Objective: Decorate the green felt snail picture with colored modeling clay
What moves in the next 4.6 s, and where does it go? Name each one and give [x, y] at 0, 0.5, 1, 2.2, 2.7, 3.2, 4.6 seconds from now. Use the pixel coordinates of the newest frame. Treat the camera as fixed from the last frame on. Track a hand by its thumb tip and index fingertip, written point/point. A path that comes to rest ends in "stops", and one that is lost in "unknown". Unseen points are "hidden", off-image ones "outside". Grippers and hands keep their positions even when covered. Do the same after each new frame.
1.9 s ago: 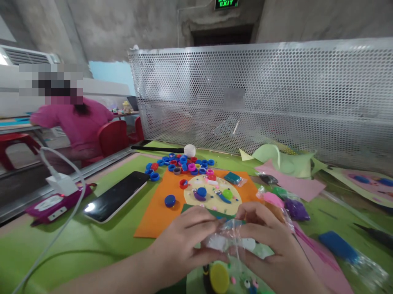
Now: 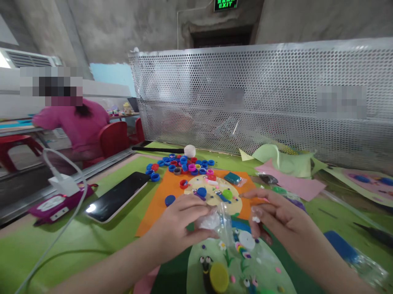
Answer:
clear plastic bag of white clay: [216, 221] [215, 223] [216, 223] [221, 239] [219, 225] [193, 206] hidden
small piece of white clay: [256, 219] [245, 221] [245, 223] hidden [242, 225] [234, 216] [216, 225]
left hand: [218, 234]/[214, 214] [220, 236]/[215, 215] [220, 236]/[215, 216] [230, 257]/[222, 234] [221, 238]/[215, 218] [194, 220]/[196, 191] [213, 219]/[214, 221]
right hand: [250, 206]/[240, 197] [242, 221]/[239, 207] [243, 224]/[240, 212] [235, 244]/[228, 246] [238, 225]/[238, 229] [235, 211]/[238, 218] [235, 215]/[231, 221]

